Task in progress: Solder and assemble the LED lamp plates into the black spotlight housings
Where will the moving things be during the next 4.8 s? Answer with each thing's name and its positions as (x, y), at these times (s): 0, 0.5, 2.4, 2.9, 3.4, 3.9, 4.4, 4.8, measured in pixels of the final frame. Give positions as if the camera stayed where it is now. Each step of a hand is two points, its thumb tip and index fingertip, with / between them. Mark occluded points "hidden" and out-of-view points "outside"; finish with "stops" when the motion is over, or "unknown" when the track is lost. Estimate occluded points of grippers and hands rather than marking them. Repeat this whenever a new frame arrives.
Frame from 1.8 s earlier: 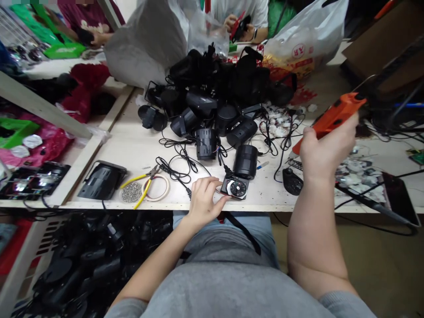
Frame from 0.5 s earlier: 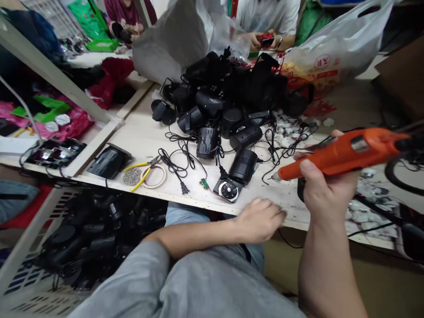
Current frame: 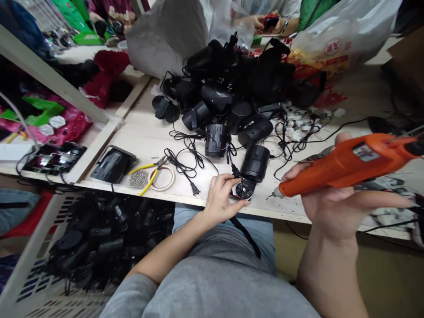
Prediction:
orange electric screwdriver: (344, 165) (350, 183) hidden hidden (295, 177) (315, 170) stops
yellow-handled cutting pliers: (149, 174) (149, 174) (149, 174) (154, 168) (109, 154) (143, 165) (209, 188) (218, 189)
left hand: (250, 202)/(240, 180) (253, 197)/(243, 181) (222, 190)/(217, 174) (155, 176)/(153, 175) (105, 155)/(109, 158) (125, 156)/(147, 154) (204, 198)/(211, 192) (214, 199)/(218, 190)
right hand: (391, 192)/(323, 153) (419, 225)/(300, 152) unknown

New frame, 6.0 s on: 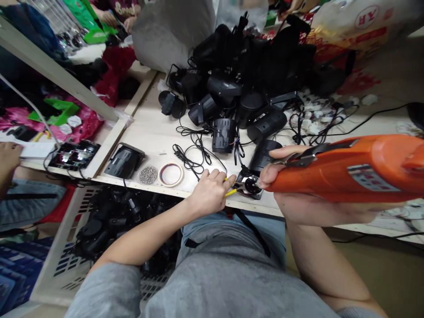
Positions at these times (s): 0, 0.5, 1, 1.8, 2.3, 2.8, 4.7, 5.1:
orange electric screwdriver: (348, 171) (350, 165) (357, 163) (357, 161) (375, 171) (389, 178) (394, 176) (369, 155)
yellow-handled cutting pliers: (233, 185) (233, 184) (233, 183) (231, 186) (210, 179) (163, 145) (162, 150) (162, 150)
black perforated disc: (252, 185) (252, 185) (252, 185) (252, 185) (268, 185) (281, 185) stops
left hand: (222, 193)/(233, 176) (224, 189)/(233, 176) (223, 188)/(235, 174) (223, 192)/(236, 174) (200, 186)/(212, 168) (171, 147)/(162, 140) unknown
right hand: outside/(275, 158) (417, 203)/(277, 154) outside/(282, 147) outside/(296, 147) unknown

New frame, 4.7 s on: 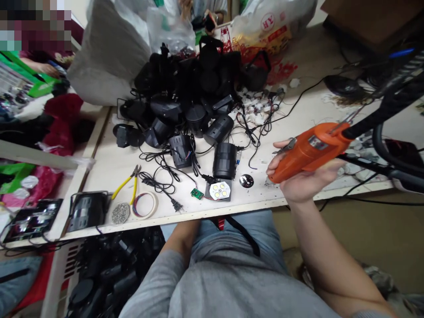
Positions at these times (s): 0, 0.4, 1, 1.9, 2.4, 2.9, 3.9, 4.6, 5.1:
orange electric screwdriver: (310, 152) (290, 139) (288, 138) (286, 151) (292, 158) (291, 139) (288, 100) stops
white LED lamp plate: (220, 190) (220, 190) (217, 196) (214, 211) hidden hidden (215, 192) (221, 194) (224, 193)
small green circuit board: (197, 193) (197, 193) (197, 193) (206, 194) hidden hidden hidden hidden hidden
right hand: (345, 159)/(273, 148) (319, 138)/(266, 135) (317, 134)/(261, 135) (321, 154)/(252, 148) (326, 164)/(255, 155) unknown

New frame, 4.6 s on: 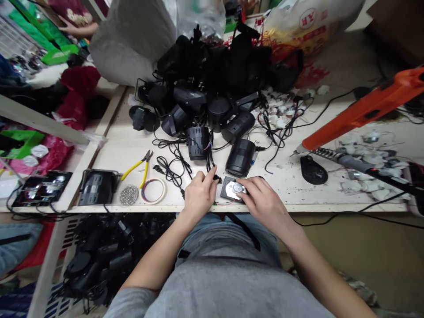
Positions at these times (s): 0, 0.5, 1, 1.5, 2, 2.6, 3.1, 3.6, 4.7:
orange electric screwdriver: (364, 110) (364, 110) (348, 91) (346, 157) (322, 179) (316, 177) (323, 181) (280, 168) (321, 122)
left hand: (215, 179)/(215, 166) (241, 195)/(242, 186) (243, 192)/(241, 183) (243, 192)/(240, 181) (243, 192)/(243, 182) (243, 191)/(242, 182) (235, 192)/(234, 194) (232, 189)/(232, 188) (240, 204)/(243, 201)
right hand: (241, 191)/(236, 181) (250, 197)/(244, 194) (278, 157)/(280, 143) (374, 179)/(294, 132) (359, 202)/(266, 155) (344, 199)/(259, 161) (342, 212)/(253, 161) (304, 180)/(239, 162) (325, 137)/(305, 132)

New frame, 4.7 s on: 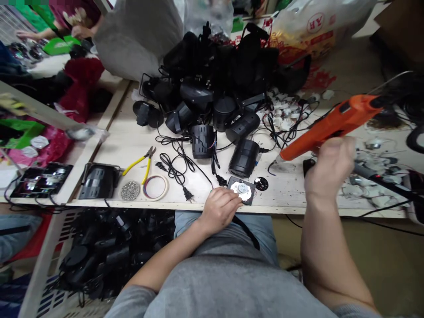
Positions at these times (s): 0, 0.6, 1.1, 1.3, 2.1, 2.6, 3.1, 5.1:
orange electric screwdriver: (328, 126) (356, 107) (356, 107) (356, 107) (356, 107) (356, 107) (356, 107) (315, 208)
white LED lamp plate: (241, 191) (237, 189) (237, 189) (237, 189) (237, 189) (236, 188) (232, 188) (237, 189)
small silver motor with wires: (242, 189) (259, 200) (257, 194) stops
small silver motor with white shaft: hidden hidden hidden hidden (294, 97) (247, 190) (232, 185) (238, 186)
left hand: (242, 205)/(245, 201) (240, 201)/(243, 197) (235, 201)/(240, 199) (230, 199)/(235, 198) (228, 199)/(234, 198) (235, 201)/(238, 198) (233, 202)/(241, 198) (246, 211)/(252, 209)
right hand: (332, 141)/(311, 136) (262, 199)/(260, 198) (278, 164)/(271, 157) (275, 118)/(275, 102) (295, 99)/(285, 95) (251, 195)/(253, 188) (238, 188)/(239, 192) (310, 209)/(277, 186)

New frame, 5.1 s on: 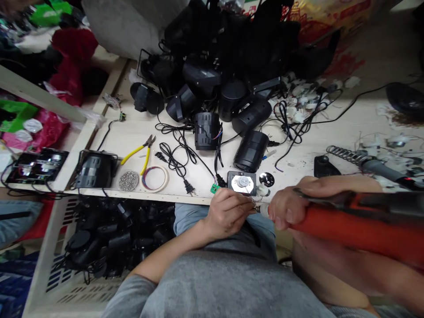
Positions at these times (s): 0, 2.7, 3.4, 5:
orange electric screwdriver: (354, 223) (303, 170) (344, 167) (358, 133)
white LED lamp plate: (242, 185) (239, 183) (242, 184) (222, 184)
small silver motor with white shaft: (243, 182) (240, 181) (243, 181) (222, 183)
left hand: (251, 209)/(258, 208) (242, 185)/(239, 175) (243, 187)/(241, 173) (219, 182)/(217, 175)
right hand: (342, 220)/(300, 189) (284, 171)/(254, 153) (396, 188)/(292, 141) (364, 155)/(367, 126)

